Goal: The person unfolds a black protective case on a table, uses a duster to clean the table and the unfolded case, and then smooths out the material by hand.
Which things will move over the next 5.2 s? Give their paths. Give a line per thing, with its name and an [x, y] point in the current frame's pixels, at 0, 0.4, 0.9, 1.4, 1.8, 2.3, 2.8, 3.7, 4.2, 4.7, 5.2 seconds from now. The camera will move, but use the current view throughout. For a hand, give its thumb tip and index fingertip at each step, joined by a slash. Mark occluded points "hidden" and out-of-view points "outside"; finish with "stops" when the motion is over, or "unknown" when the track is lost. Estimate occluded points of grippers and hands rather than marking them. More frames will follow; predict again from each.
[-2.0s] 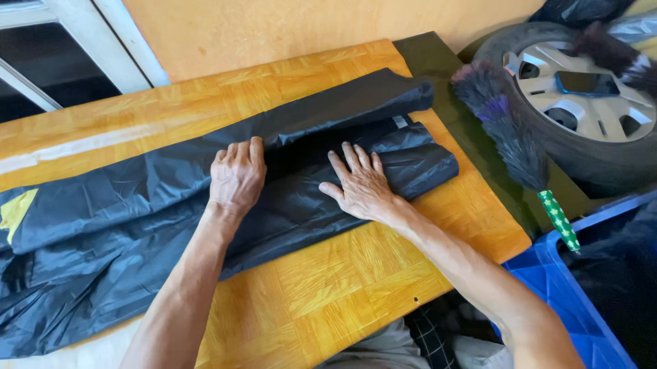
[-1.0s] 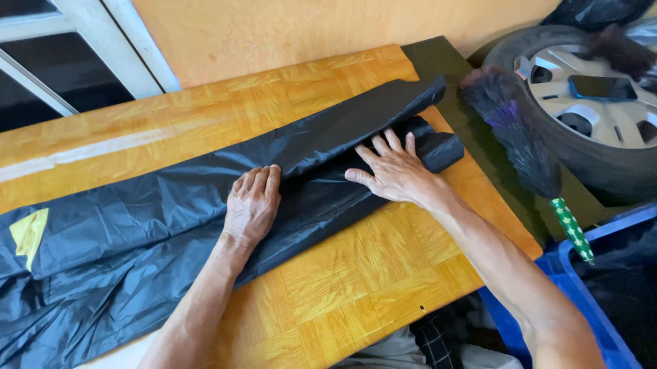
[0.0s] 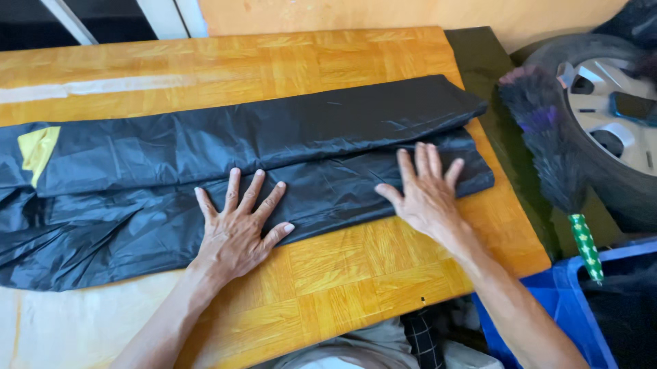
black fabric case with yellow patch: [246, 176] [246, 176] [246, 176] [246, 176] [246, 176] [246, 176] [246, 176] [246, 176] [246, 176] [248, 173] [247, 163]
feather duster with green handle: [554, 166] [554, 166] [554, 166] [554, 166] [554, 166] [554, 166] [554, 166] [407, 142] [527, 192] [456, 208] [324, 204]
left hand: [291, 225]/[284, 186] [290, 225]/[284, 185] [239, 222]/[213, 183] [125, 227]/[100, 197] [241, 210]/[230, 178] [312, 230]/[303, 183] [312, 233]/[303, 182] [313, 231]/[294, 173] [306, 221]/[287, 174] [265, 155]/[278, 140] [261, 99]/[260, 91]
right hand: [378, 188]/[397, 154] [372, 189]/[383, 154] [390, 180]/[408, 147] [391, 180]/[409, 147] [391, 181]/[408, 147] [343, 233]/[348, 181] [432, 214]/[461, 175] [447, 213]/[436, 175] [532, 244]/[541, 204] [499, 260]/[491, 230] [381, 239]/[351, 212]

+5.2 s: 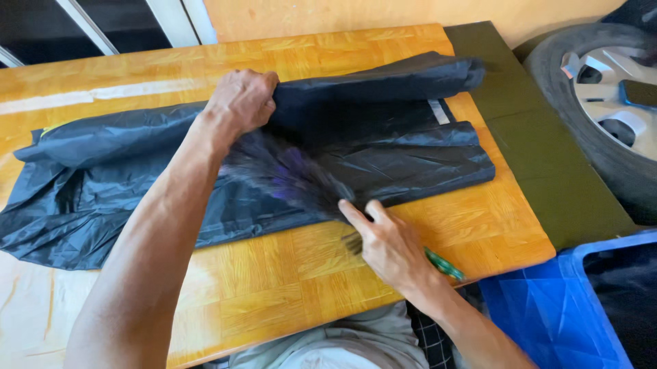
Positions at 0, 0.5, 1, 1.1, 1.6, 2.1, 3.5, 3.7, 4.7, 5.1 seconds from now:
feather duster with green handle: [320, 193] [517, 159] [360, 185] [306, 200] [347, 206] [549, 143] stops
left hand: [264, 99]/[263, 92] [264, 118]/[270, 118] [218, 167]/[219, 140] [178, 202]/[177, 182] [184, 237]/[160, 208] [178, 236]/[153, 207] [343, 218]/[341, 185] stops
right hand: [378, 228]/[348, 202] [531, 202]/[530, 176] [412, 232]/[399, 207] [367, 237]/[347, 213] [399, 259]/[376, 223] [557, 189]/[566, 167] [353, 203]/[355, 168] [345, 233]/[346, 191] [349, 244]/[358, 188] [428, 205]/[454, 173]

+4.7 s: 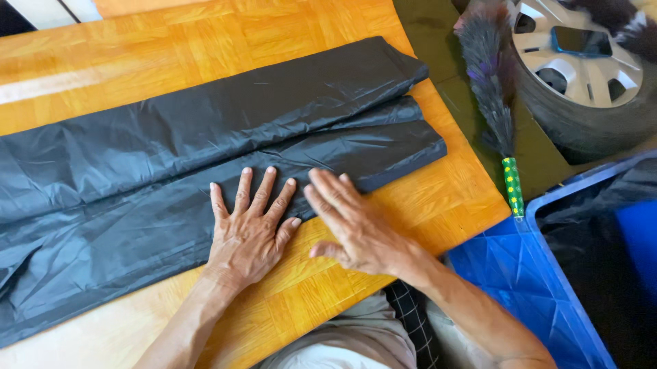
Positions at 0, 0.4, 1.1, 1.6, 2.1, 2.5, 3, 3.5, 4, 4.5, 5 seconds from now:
left hand: [298, 221]/[294, 182] [298, 220]/[294, 183] [290, 220]/[283, 182] [126, 261]/[99, 228] [44, 283]/outside outside [154, 241]/[97, 208] [249, 229]/[219, 183] [256, 236]/[219, 184] stops
right hand: [310, 249]/[311, 184] [388, 187]/[409, 148] [288, 179]/[287, 142] [293, 179]/[292, 142] [290, 181]/[291, 141] [289, 184]/[292, 142] [286, 186]/[292, 141] [284, 187]/[287, 147] [278, 250]/[269, 207] [354, 207]/[358, 169] [413, 171]/[425, 143]

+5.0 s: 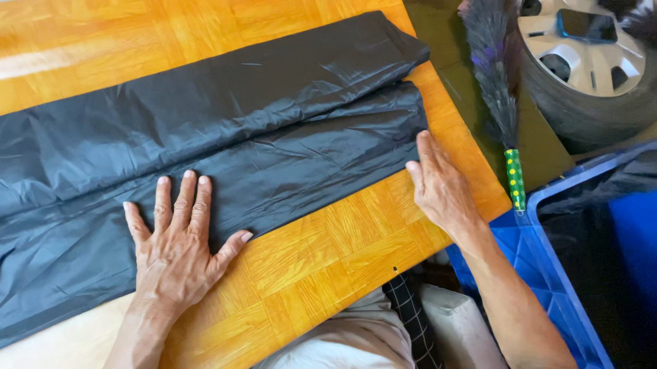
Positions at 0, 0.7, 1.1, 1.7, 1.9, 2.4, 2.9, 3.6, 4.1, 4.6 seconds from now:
black fabric case with yellow patch: [154, 176] [154, 176] [154, 176] [154, 176] [154, 176] [154, 176] [147, 174] [100, 198] [120, 193] [120, 193]
left hand: [246, 237]/[205, 180] [246, 236]/[205, 179] [246, 233]/[204, 178] [135, 257]/[59, 219] [59, 278]/outside [258, 229]/[234, 184] [257, 231]/[234, 186] [256, 229]/[233, 186] [253, 230]/[243, 210] [249, 229]/[221, 238]
right hand: [412, 166]/[426, 136] [394, 163]/[417, 127] [248, 210]/[233, 173] [246, 219]/[228, 175] [244, 220]/[226, 175] [247, 214]/[229, 173] [197, 94]/[180, 70] [218, 160]/[218, 151] [252, 209]/[251, 208] [259, 213]/[251, 209]

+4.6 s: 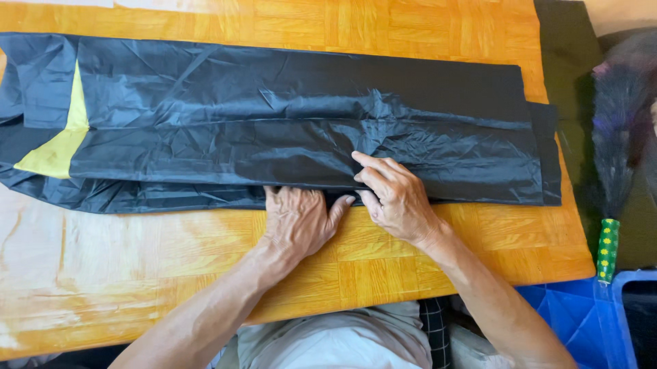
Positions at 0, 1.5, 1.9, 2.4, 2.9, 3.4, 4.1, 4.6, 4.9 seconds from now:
black fabric case with yellow patch: [272, 128] [290, 130] stops
left hand: [350, 199]/[315, 199] [342, 177]/[325, 111] [342, 193]/[332, 117] [343, 195]/[330, 117] [344, 196]/[329, 115] [352, 142]/[327, 91] [357, 171]/[341, 105] [356, 176]/[342, 105] [357, 177]/[342, 105]
right hand: [362, 188]/[358, 182] [323, 147]/[335, 100] [327, 135]/[343, 88] [417, 100]/[439, 68] [364, 171]/[381, 113] [382, 177]/[402, 130] [378, 186]/[405, 130] [458, 167]/[485, 131] [467, 150]/[488, 125]

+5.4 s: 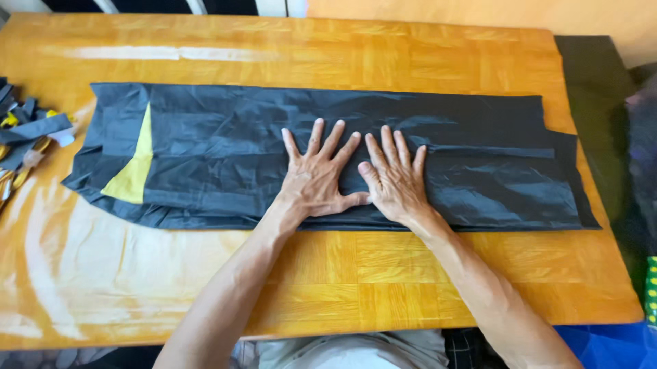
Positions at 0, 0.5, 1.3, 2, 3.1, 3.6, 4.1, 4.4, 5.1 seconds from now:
black fabric case with yellow patch: [323, 159] [323, 159] [318, 163] [345, 173] [338, 197] stops
left hand: [371, 202]/[359, 139] [302, 203]/[274, 150] [303, 220]/[279, 159] [258, 231]/[276, 209] [362, 201]/[349, 158] [269, 145]/[228, 122] [220, 132]/[173, 125] [222, 133]/[170, 123] [233, 143]/[182, 115]
right hand: [361, 167]/[368, 137] [347, 184]/[368, 141] [341, 243]/[335, 185] [441, 235]/[406, 212] [329, 195]/[332, 141] [316, 191]/[332, 142] [316, 194]/[332, 140] [316, 207]/[333, 141] [315, 215]/[332, 139]

